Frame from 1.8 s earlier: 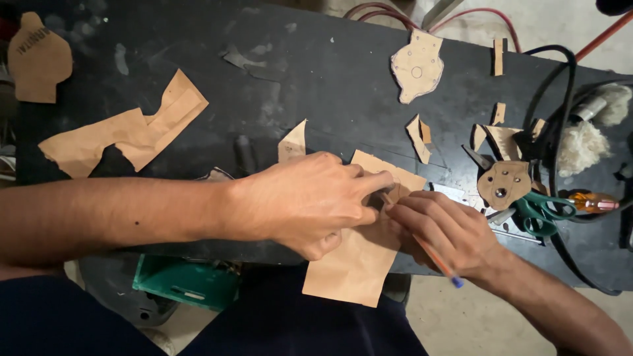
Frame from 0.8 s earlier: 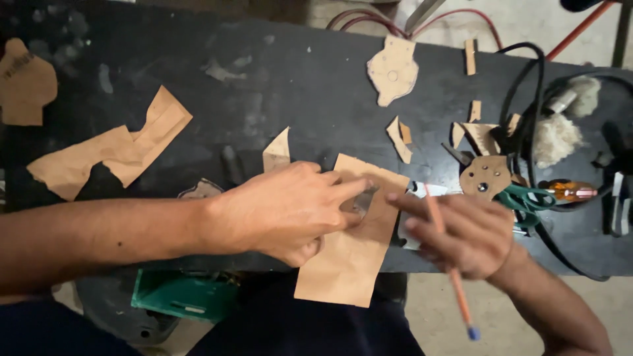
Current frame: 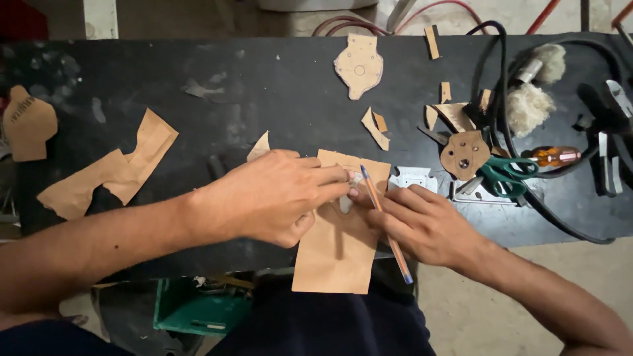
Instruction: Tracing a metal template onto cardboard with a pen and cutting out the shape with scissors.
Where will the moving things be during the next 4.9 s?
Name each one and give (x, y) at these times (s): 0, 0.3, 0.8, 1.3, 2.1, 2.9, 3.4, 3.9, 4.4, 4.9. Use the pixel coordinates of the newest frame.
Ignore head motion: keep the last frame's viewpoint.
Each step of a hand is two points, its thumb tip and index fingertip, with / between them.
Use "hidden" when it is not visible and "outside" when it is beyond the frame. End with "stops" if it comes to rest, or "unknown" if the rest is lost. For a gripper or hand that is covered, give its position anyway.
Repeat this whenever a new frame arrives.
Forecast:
orange ballpoint pen with blue ends: (387, 225) (434, 263) (389, 231) (390, 227) (394, 235) (413, 237) (418, 229) (414, 225) (415, 223) (422, 222)
small flat metal template: (349, 193) (350, 192) (348, 193) (347, 193) (348, 192) (347, 192) (348, 193) (341, 177) (349, 189) (348, 188)
left hand: (309, 210)/(343, 189) (311, 215)/(335, 192) (314, 206)/(327, 205) (313, 209)/(331, 204) (311, 208)/(324, 202) (306, 212)/(331, 197) (309, 209)/(331, 196) (314, 204)/(331, 190) (313, 214)/(334, 207) (310, 218)/(333, 207)
right hand: (381, 221)/(374, 216) (408, 266)/(392, 226) (361, 229)/(355, 210) (364, 222)/(358, 207) (360, 225)/(357, 217) (371, 217)/(367, 204) (388, 216)/(370, 201) (389, 213)/(376, 199) (390, 212)/(376, 197) (398, 211)/(384, 190)

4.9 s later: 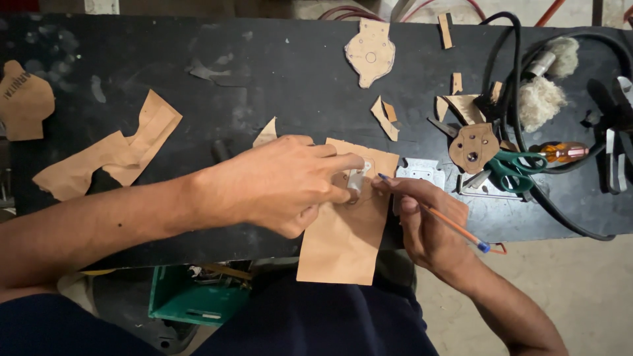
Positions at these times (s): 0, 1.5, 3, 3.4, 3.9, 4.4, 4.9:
orange ballpoint pen with blue ends: (433, 213) (434, 212) (382, 217) stops
left hand: (316, 207)/(340, 197) (314, 207)/(345, 197) (317, 215)/(346, 191) (316, 217)/(346, 192) (315, 217)/(345, 191) (318, 210)/(325, 181) (321, 209)/(344, 179)
right hand: (409, 201)/(394, 180) (410, 200)/(398, 181) (376, 214)/(354, 195) stops

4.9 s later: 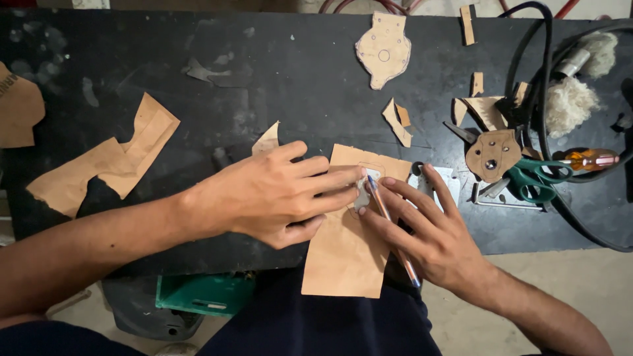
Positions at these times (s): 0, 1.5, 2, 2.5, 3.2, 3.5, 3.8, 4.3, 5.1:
orange ballpoint pen with blue ends: (393, 230) (407, 260) (397, 259) (400, 260) (400, 262) (400, 264) (400, 264) (401, 263) (409, 257)
left hand: (326, 221)/(350, 189) (323, 213)/(361, 206) (322, 213)/(358, 204) (321, 214)/(348, 203) stops
right hand: (384, 228)/(364, 209) (368, 240)/(373, 228) (365, 237)/(368, 225) (368, 242)/(372, 228) (367, 243)/(371, 233) (369, 244)/(371, 234) (367, 245)/(370, 234) (367, 247)/(369, 233) (373, 244)/(375, 229)

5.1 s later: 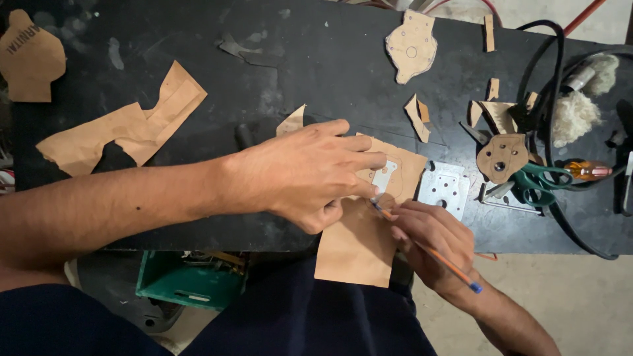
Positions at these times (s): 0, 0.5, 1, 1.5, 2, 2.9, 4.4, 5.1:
orange ballpoint pen with blue ends: (426, 247) (425, 246) (428, 247) (471, 177) (475, 177) (452, 175) stops
left hand: (338, 202)/(365, 194) (338, 202)/(367, 194) (336, 200)/(364, 196) (341, 216)/(374, 184) (343, 210)/(383, 185) (347, 208)/(382, 180) (345, 209)/(383, 181) (341, 213)/(384, 181)
right hand: (392, 233)/(394, 219) (386, 228)/(391, 217) (394, 232)/(396, 219) (440, 172)/(433, 160) (440, 173)/(441, 162) (416, 172)/(418, 163) stops

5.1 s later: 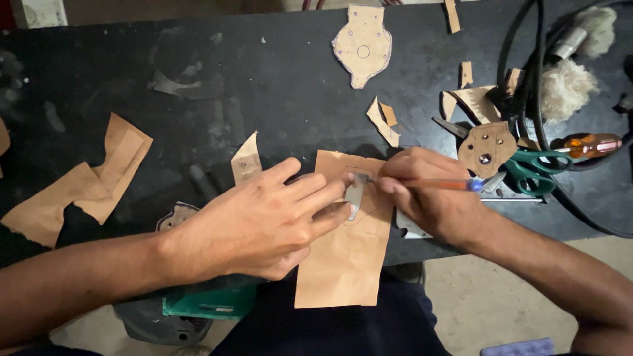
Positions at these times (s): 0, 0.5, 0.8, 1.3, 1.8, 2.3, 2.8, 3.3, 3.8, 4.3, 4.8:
orange ballpoint pen with blue ends: (423, 183) (413, 218) (412, 216) (417, 182) (404, 184) (403, 185) (468, 171) (504, 187) (565, 289) (579, 303) (464, 279)
small flat metal template: (354, 196) (353, 197) (354, 195) (355, 197) (355, 196) (355, 198) (278, 116) (257, 117) stops
rectangular brown paper sheet: (345, 231) (345, 231) (345, 231) (345, 231) (345, 231) (345, 231) (345, 231) (345, 231) (345, 231) (344, 231) (277, 278)
left hand: (310, 239)/(350, 199) (312, 245)/(349, 202) (318, 250)/(346, 203) (318, 248)/(347, 200) (320, 246)/(346, 201) (320, 247)/(347, 199) (302, 166)/(278, 161) (309, 281)/(289, 293) (333, 305)/(305, 275) (334, 227)/(321, 214) (229, 306)/(232, 277)
right hand: (384, 184)/(388, 175) (384, 205)/(376, 188) (383, 206)/(375, 185) (375, 182)/(375, 174) (367, 184)/(366, 175) (365, 186)/(364, 179) (432, 168)/(409, 152) (482, 167)/(487, 161) (574, 326)/(570, 269) (603, 336)/(577, 283) (468, 307)/(442, 287)

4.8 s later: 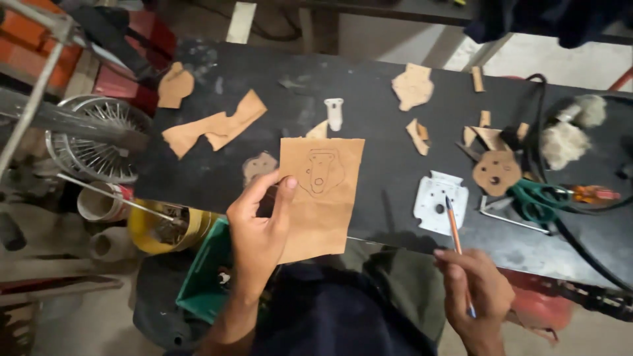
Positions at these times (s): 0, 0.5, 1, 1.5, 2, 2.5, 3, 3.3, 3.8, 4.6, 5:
orange ballpoint pen with blue ends: (459, 255) (415, 241) (437, 227) (375, 194) (349, 175) stops
rectangular brown paper sheet: (316, 200) (281, 198) (282, 198) (218, 139) (225, 141) stops
dark brown cardboard cutout with punched holes: (497, 172) (497, 172) (497, 172) (497, 172) (497, 172) (497, 172) (452, 217) (404, 234) (379, 235) (371, 228) (378, 227)
green-handled scissors: (518, 191) (518, 191) (518, 191) (518, 191) (518, 191) (518, 191) (518, 191) (518, 191) (518, 191) (503, 174) (505, 273)
left hand: (291, 182)/(294, 177) (246, 179)/(253, 183) (248, 178)/(256, 179) (194, 110)/(180, 93) (333, 179)/(335, 176) (495, 194)/(472, 144) (464, 214)/(454, 211) (402, 227)/(402, 241) (363, 241)/(374, 252) (354, 237)/(367, 240) (362, 233)/(371, 234)
right hand: (457, 265)/(439, 255) (394, 232)/(395, 219) (418, 214)/(436, 216) (365, 215)/(367, 191) (394, 231)/(393, 215) (538, 242)/(545, 230) (465, 251)/(483, 213) (396, 250)/(407, 243) (546, 194)/(542, 174) (517, 203)/(523, 169) (474, 305)/(476, 272)

